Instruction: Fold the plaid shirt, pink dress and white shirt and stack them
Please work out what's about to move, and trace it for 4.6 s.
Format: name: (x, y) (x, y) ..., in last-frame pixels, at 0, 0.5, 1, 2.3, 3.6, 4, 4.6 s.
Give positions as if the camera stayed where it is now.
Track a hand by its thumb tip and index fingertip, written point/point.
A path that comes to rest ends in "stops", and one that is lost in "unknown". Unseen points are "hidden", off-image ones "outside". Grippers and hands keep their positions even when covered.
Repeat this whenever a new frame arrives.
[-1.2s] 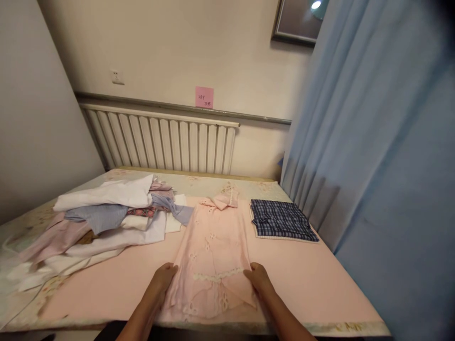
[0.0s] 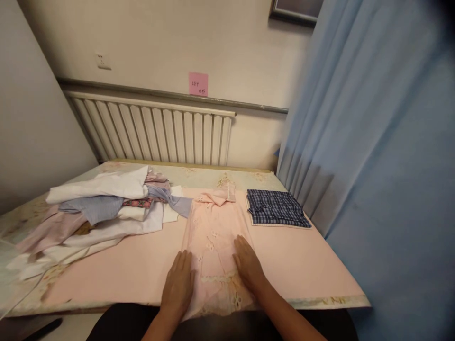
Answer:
pink dress: (217, 249) (217, 249) (217, 249) (217, 249) (211, 234) (211, 230) (210, 229)
left hand: (191, 269)/(190, 256) (202, 272)/(203, 255) (203, 272)/(202, 256) (203, 272)/(203, 256) (179, 230)/(184, 231) stops
right hand: (238, 255)/(234, 242) (224, 264)/(221, 247) (224, 264)/(221, 248) (225, 263)/(222, 248) (222, 193)/(221, 195) (212, 181)/(213, 178) (246, 221)/(246, 220)

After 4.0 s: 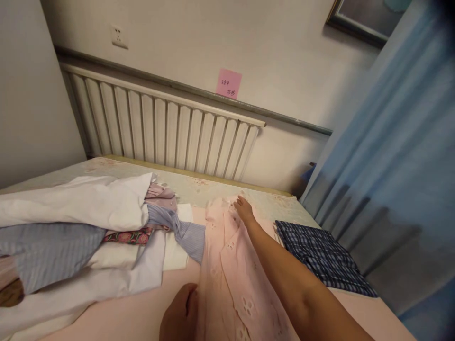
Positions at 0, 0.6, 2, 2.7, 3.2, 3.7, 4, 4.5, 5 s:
pink dress: (235, 284) (242, 293) (247, 316) (248, 316) (248, 320) stops
left hand: (194, 292)/(199, 290) (197, 294)/(202, 296) (200, 313)/(197, 291) (199, 312)/(198, 292) (203, 320)/(202, 295) (198, 313)/(201, 297) (208, 321)/(205, 297) (204, 321)/(206, 296) (206, 309)/(202, 287)
right hand: (236, 204)/(237, 198) (293, 279)/(289, 275) outside outside/(261, 330) stops

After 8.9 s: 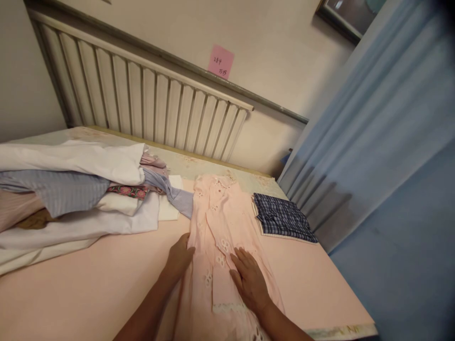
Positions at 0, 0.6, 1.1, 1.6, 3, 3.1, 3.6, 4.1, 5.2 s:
pink dress: (223, 251) (223, 251) (227, 256) hidden (230, 259) (230, 259) (232, 260) (228, 253) (228, 253)
left hand: (191, 248)/(192, 234) (192, 245)/(190, 235) (190, 265)/(187, 250) unknown

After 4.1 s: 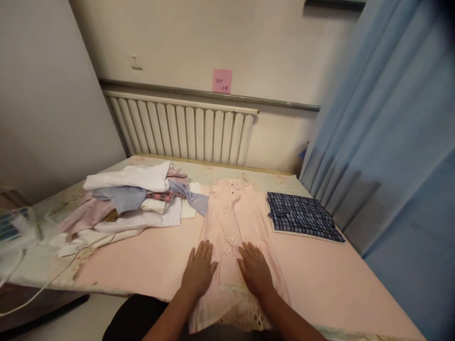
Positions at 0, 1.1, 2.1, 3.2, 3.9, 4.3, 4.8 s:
left hand: (215, 261)/(213, 245) (212, 244)/(210, 231) (210, 259)/(209, 243) stops
right hand: (241, 259)/(238, 249) (241, 258)/(238, 247) (259, 258)/(260, 243) (259, 289)/(258, 296) (254, 290)/(254, 301) (253, 291)/(255, 300) (285, 281)/(281, 277)

